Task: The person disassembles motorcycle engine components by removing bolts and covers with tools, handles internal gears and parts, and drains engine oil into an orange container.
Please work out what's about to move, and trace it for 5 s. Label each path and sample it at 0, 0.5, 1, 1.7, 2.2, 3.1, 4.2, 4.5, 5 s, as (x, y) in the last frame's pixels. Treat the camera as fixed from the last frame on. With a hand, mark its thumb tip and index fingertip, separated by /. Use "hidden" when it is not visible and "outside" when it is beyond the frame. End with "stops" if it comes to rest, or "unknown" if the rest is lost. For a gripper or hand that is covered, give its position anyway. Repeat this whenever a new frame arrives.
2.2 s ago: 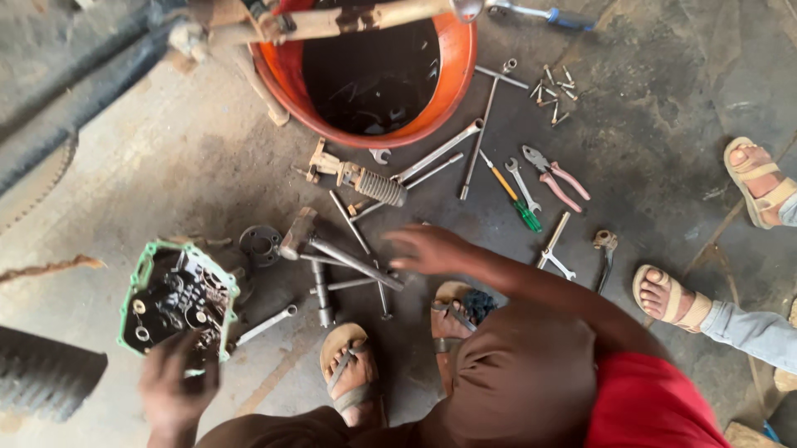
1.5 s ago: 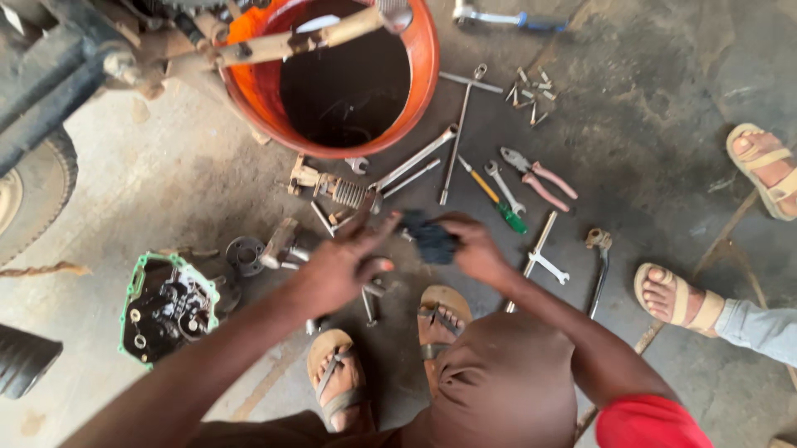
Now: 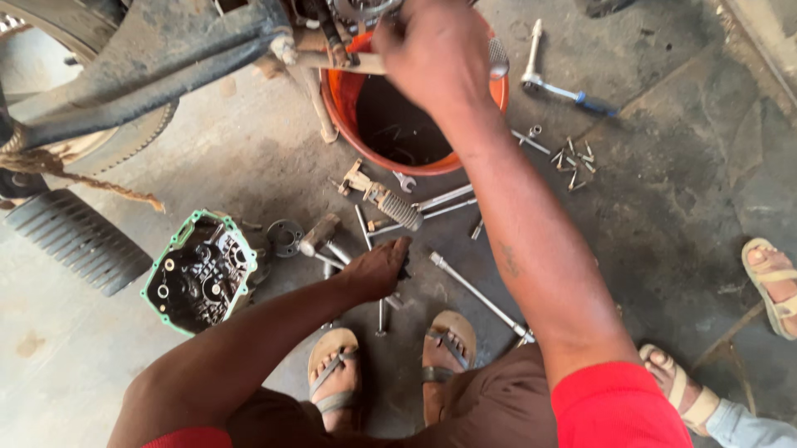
dark blue rag: (403, 261) (404, 256) (406, 253) (400, 249) (334, 270) (350, 301) (446, 207) (418, 233) (242, 285)
small ball bearing: hidden hidden outside (433, 62) (397, 246) hidden hidden hidden hidden
left hand: (392, 273)/(404, 239) (394, 270)/(404, 230) (395, 267)/(402, 227) (401, 265)/(396, 228) (359, 273)/(354, 251) (351, 270)/(349, 269) (206, 250)/(198, 251) (294, 276)/(285, 266) (272, 269)/(264, 269)
right hand: (390, 26)/(402, 5) outside outside (427, 75)/(441, 72) (386, 227)/(385, 242) (374, 289)/(377, 284) (470, 215)/(462, 194) (427, 231)/(424, 207) (388, 248)/(385, 244)

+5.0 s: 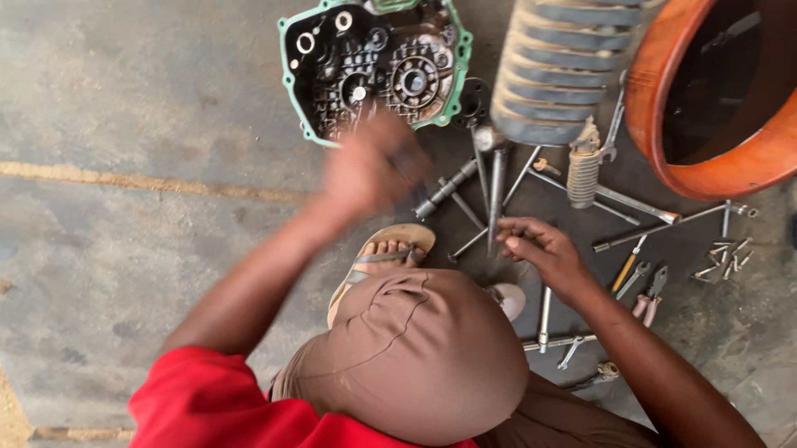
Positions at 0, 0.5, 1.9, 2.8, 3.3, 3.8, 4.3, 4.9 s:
dark blue rag: (408, 168) (379, 111) (498, 242) (545, 214) (553, 232) (555, 242) (541, 235) (542, 233)
small ball bearing: hidden hidden hidden hidden (540, 188) (550, 209) (539, 209) (502, 206)
left hand: (417, 157)/(408, 147) (394, 95)/(395, 92) (373, 71)/(357, 69) (516, 184)/(541, 122) (527, 203)/(555, 146) (519, 189)/(535, 160) (518, 197)/(532, 180) (507, 178)/(513, 189)
right hand: (514, 241)/(501, 225) (521, 245)/(518, 226) (512, 239)/(507, 227) (525, 225)/(573, 179) (529, 233)/(565, 200) (535, 220)/(570, 195) (526, 219)/(558, 196) (524, 220)/(553, 184)

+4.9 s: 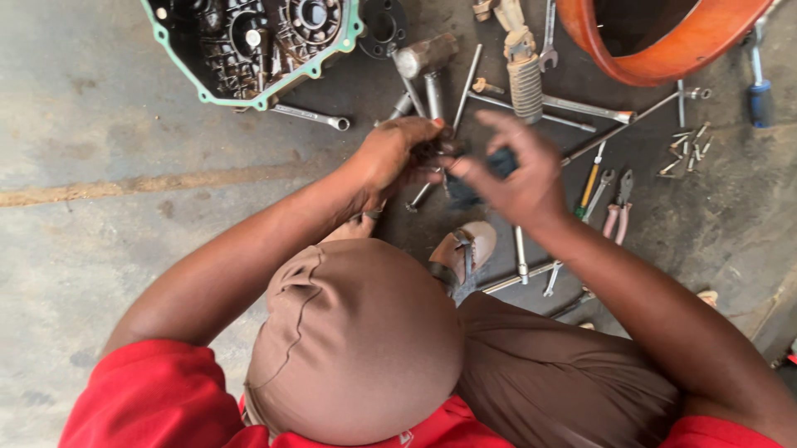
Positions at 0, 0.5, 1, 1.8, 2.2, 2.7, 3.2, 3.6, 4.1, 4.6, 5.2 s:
dark blue rag: (481, 177) (497, 198) (478, 186) (463, 195) (483, 182) (484, 192) (441, 158) (438, 195) (434, 187) (419, 193) (398, 190)
small ball bearing: (438, 154) (431, 165) (424, 174) hidden hidden (398, 122) (446, 135) (444, 153) (452, 159) (484, 152) (457, 180)
left hand: (435, 122)/(448, 132) (397, 154)/(404, 133) (427, 145)/(433, 157) (450, 159)/(448, 150) (413, 141)/(428, 145) (409, 128)/(407, 104) (444, 141)/(444, 114) (438, 157)/(432, 115) (443, 159)/(435, 109) (416, 181)/(424, 150) (409, 174)/(408, 155)
right hand: (460, 166)/(480, 118) (494, 137)/(487, 140) (484, 144)/(473, 136) (460, 171)/(453, 160) (468, 148)/(472, 145) (463, 173)/(460, 149) (456, 148)/(476, 111) (449, 169)/(466, 120) (450, 176)/(470, 120) (482, 132)/(466, 132) (459, 172)/(449, 167)

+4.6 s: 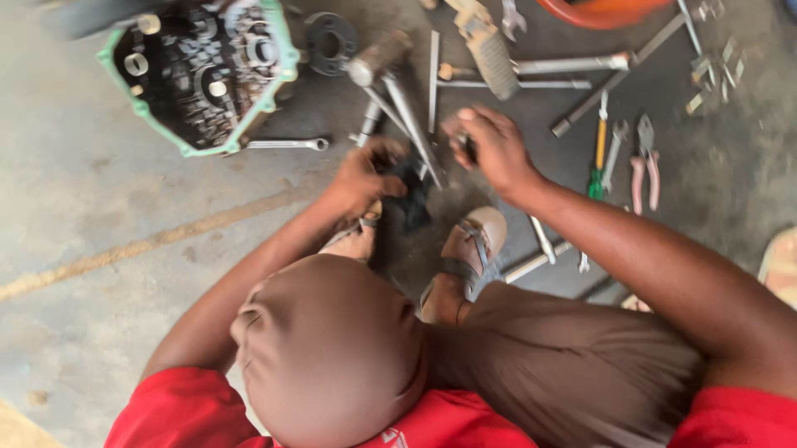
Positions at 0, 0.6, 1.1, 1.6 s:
dark blue rag: (408, 194) (390, 195) (414, 194) (452, 178)
small ball bearing: (462, 142) (446, 174) (404, 159) (360, 151)
left hand: (403, 183)/(406, 151) (395, 177)/(392, 158) (406, 160)/(416, 164) (351, 116)/(374, 138)
right hand: (454, 123)/(441, 126) (445, 166)/(438, 162) (432, 184)/(436, 162) (451, 164)/(448, 160)

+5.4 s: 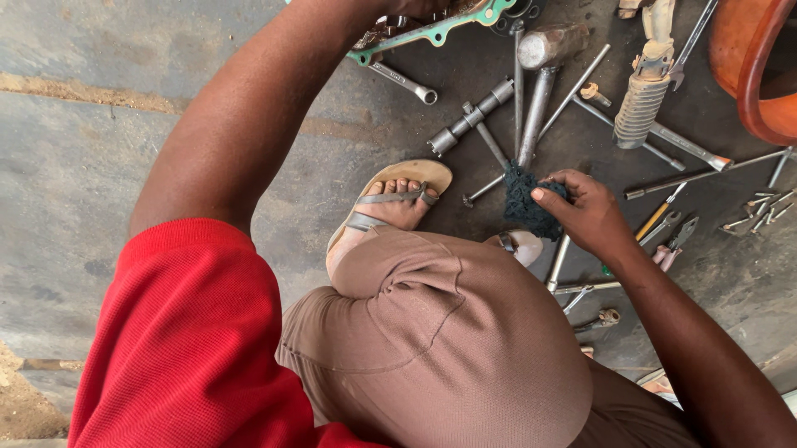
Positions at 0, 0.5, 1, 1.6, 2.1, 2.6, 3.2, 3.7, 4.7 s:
dark blue rag: (533, 203) (534, 200) (557, 219) (573, 216) (691, 282) outside (629, 284) (608, 295) (632, 279)
small ball bearing: hidden hidden hidden hidden hidden hidden (497, 183) (435, 157) hidden
small ball bearing: hidden hidden hidden (557, 193) hidden hidden (627, 228) (616, 246) (649, 230)
right hand: (539, 194)/(540, 187) (541, 193)/(544, 185) (554, 187)/(574, 197) (553, 208)/(575, 180) (634, 260)/(674, 235) (627, 315)/(661, 284) (611, 253)/(629, 215) (600, 263)/(608, 223) (635, 243)/(640, 212)

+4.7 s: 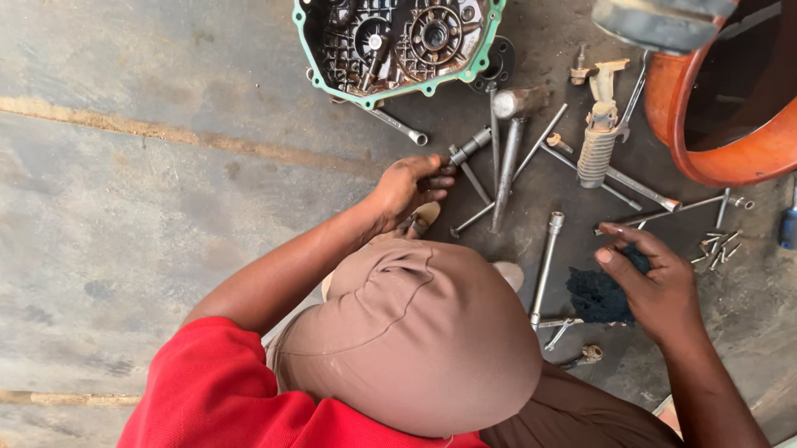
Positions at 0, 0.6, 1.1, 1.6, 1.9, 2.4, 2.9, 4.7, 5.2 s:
dark blue rag: (604, 289) (611, 286) (606, 284) (609, 287) (605, 287) (581, 228) (573, 238) (647, 157) (647, 162)
small ball bearing: hidden hidden (436, 128) (397, 146) hidden hidden hidden (603, 216) (603, 216)
left hand: (433, 157)/(446, 160) (441, 142)/(436, 135) (424, 131)/(428, 116) (395, 157)/(398, 142) (405, 135)/(405, 118) (522, 269)/(603, 239) (539, 227)/(595, 232) (620, 162)/(685, 137) (629, 164)/(683, 137)
right hand: (601, 254)/(605, 229) (605, 252)/(611, 227) (600, 249)/(607, 223) (602, 254)/(610, 228) (600, 250)/(602, 228) (595, 239)/(609, 205) (587, 259)/(583, 236) unknown

